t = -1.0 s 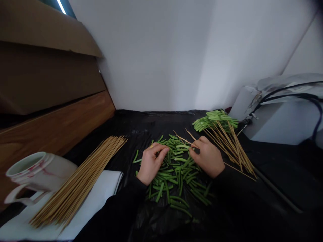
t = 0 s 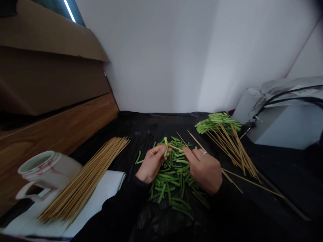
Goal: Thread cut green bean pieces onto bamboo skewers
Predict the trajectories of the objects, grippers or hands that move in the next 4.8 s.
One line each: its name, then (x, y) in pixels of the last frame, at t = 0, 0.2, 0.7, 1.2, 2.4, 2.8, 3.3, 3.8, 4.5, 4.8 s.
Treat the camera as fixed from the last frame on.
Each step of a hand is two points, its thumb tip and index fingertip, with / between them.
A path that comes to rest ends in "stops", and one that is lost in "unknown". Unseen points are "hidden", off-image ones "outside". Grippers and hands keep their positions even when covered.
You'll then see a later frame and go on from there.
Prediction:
bamboo skewer: (225, 170) (225, 170) (225, 170) (227, 171) (221, 175) (221, 174) (217, 173) (218, 173) (223, 171) (222, 170)
green bean piece: (166, 146) (167, 146) (167, 146) (167, 147) (171, 149) (172, 152) (169, 149) (177, 155) (185, 149) (185, 148)
left hand: (169, 147)/(171, 145) (169, 149)/(171, 145) (169, 149)/(168, 146) (169, 148)/(170, 147) (171, 152)/(173, 151) (173, 154)/(174, 154) (171, 151)/(171, 153) (178, 156)/(179, 158) (180, 167)/(183, 168) (173, 158)/(172, 159)
right hand: (189, 157)/(183, 148) (190, 157)/(183, 148) (190, 158)/(182, 150) (191, 159)/(182, 150) (188, 160)/(182, 157) (187, 161)/(181, 157) (188, 159)/(181, 157) (186, 160)/(182, 160) (191, 153)/(189, 155) (191, 154)/(187, 152)

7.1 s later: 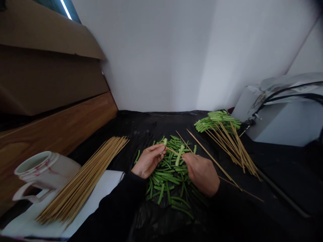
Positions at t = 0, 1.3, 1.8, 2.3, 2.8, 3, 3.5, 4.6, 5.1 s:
bamboo skewer: (214, 174) (213, 176) (223, 168) (225, 169) (224, 170) (223, 169) (220, 164) (213, 167) (214, 168)
green bean piece: (179, 155) (177, 157) (194, 142) (193, 143) (191, 144) (191, 145) (195, 141) (181, 152) (180, 154)
green bean piece: (165, 144) (175, 152) (191, 140) (190, 141) (188, 143) (187, 143) (192, 138) (177, 151) (176, 152)
left hand: (165, 148)/(165, 145) (176, 155)/(176, 154) (173, 152)/(175, 151) (185, 172)/(188, 165) (184, 170)/(185, 167) (183, 168)/(184, 165) (187, 150)/(187, 154) (160, 145)/(162, 143) (162, 147)/(164, 145)
right hand: (187, 159)/(183, 162) (183, 160)/(180, 165) (198, 146)/(195, 147) (197, 147)/(195, 150) (195, 148)/(194, 152) (195, 148)/(193, 151) (199, 144)/(196, 146) (188, 157)/(183, 156) (187, 158)/(182, 158)

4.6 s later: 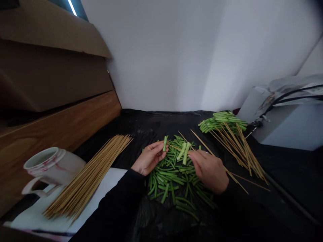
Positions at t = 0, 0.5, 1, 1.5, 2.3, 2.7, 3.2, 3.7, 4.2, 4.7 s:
bamboo skewer: (219, 168) (220, 169) (221, 172) (220, 174) (220, 178) (221, 179) (218, 178) (219, 179) (226, 170) (226, 171)
green bean piece: (186, 153) (185, 154) (185, 155) (185, 157) (184, 159) (184, 159) (183, 158) (182, 159) (193, 148) (192, 149)
green bean piece: (182, 151) (181, 152) (181, 153) (181, 155) (180, 156) (180, 156) (180, 156) (178, 157) (189, 146) (189, 147)
green bean piece: (165, 143) (167, 146) (168, 148) (169, 150) (171, 151) (175, 153) (176, 151) (176, 152) (186, 145) (186, 145)
left hand: (165, 145)/(167, 143) (167, 147)/(169, 145) (169, 148)/(171, 149) (171, 150)/(173, 151) (173, 152)/(174, 153) (176, 154)/(177, 157) (178, 157)/(178, 154) (178, 158)/(178, 158) (177, 158)/(178, 156) (185, 174)/(188, 171)
right hand: (193, 158)/(188, 156) (192, 158)/(187, 158) (192, 159)/(187, 160) (191, 161)/(187, 163) (190, 161)/(187, 167) (189, 163)/(186, 167) (188, 161)/(185, 166) (188, 163)/(183, 166) (197, 153)/(192, 154) (196, 152)/(194, 155)

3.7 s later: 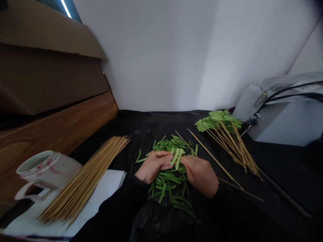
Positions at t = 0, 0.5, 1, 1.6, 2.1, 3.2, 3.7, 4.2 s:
bamboo skewer: (215, 177) (221, 168) (221, 169) (214, 168) (215, 170) (216, 173) (214, 173) (214, 175)
green bean piece: (179, 159) (190, 148) (189, 148) (184, 153) (182, 155) (181, 157) (181, 157) (179, 159)
green bean piece: (175, 157) (186, 146) (185, 146) (180, 151) (178, 153) (178, 155) (177, 155) (176, 157)
green bean piece: (173, 152) (183, 144) (182, 145) (178, 150) (176, 152) (175, 154) (174, 154) (173, 156)
green bean piece: hidden hidden hidden (162, 142) (164, 144) (166, 148) (167, 148) (170, 153)
left hand: (175, 157)/(174, 157) (174, 157)/(175, 156) (181, 174)/(185, 170) (163, 147)/(164, 143) (164, 147)/(165, 144) (167, 151)/(166, 147) (167, 152)/(167, 148) (171, 156)/(170, 152)
right hand: (184, 163)/(179, 166) (193, 152)/(189, 154) (192, 151)/(190, 154) (189, 157)/(186, 158) (188, 159)/(184, 160) (187, 161)/(184, 163) (187, 161)/(182, 164) (185, 162)/(181, 165)

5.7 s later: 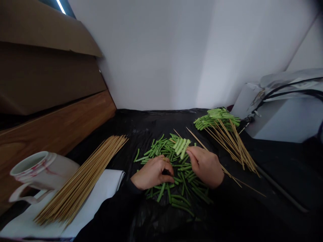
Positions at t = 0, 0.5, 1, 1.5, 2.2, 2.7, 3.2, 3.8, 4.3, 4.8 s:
bamboo skewer: (218, 168) (213, 170) (211, 171) (212, 171) (215, 174) (216, 175) (213, 176) (212, 178) stops
green bean piece: (185, 149) (183, 151) (179, 156) (179, 156) (179, 158) (179, 158) (179, 159) stops
green bean piece: (182, 147) (179, 149) (176, 153) (176, 153) (176, 155) (176, 156) (175, 157) stops
green bean piece: (179, 145) (176, 148) (172, 152) (173, 152) (173, 154) (173, 155) (173, 155) stops
green bean piece: (176, 143) (174, 146) (170, 150) (170, 150) (170, 152) (171, 153) stops
green bean piece: hidden (163, 144) (160, 143) (162, 143) (164, 147) (165, 147) (166, 148) (167, 149) (168, 150) (168, 151)
left hand: (177, 182)/(174, 179) (164, 149)/(164, 148) (161, 146)/(162, 144) (162, 148)/(163, 145) (164, 149)/(164, 148) (165, 150)/(165, 150) (166, 151)/(166, 150) (166, 152)/(167, 152) (167, 153)/(167, 153) (169, 155)/(168, 155)
right hand: (190, 152)/(186, 154) (188, 155)/(183, 156) (185, 158)/(180, 160) (185, 159)/(180, 160) (184, 160)/(182, 165) (184, 161)/(183, 167) (183, 161)/(182, 167) stops

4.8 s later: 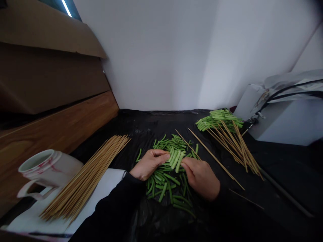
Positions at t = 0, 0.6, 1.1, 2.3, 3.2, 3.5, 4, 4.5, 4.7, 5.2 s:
green bean piece: hidden hidden hidden (162, 141) (165, 144) (165, 144) (165, 145) (166, 146) (166, 147) (168, 149)
left hand: (171, 155)/(170, 155) (169, 150)/(170, 154) (167, 148)/(170, 151) (161, 147)/(161, 143) (164, 149)/(164, 146) (165, 150)/(164, 145) (165, 150)/(165, 146) (165, 150)/(165, 147) (166, 151)/(166, 149) (168, 154)/(166, 151)

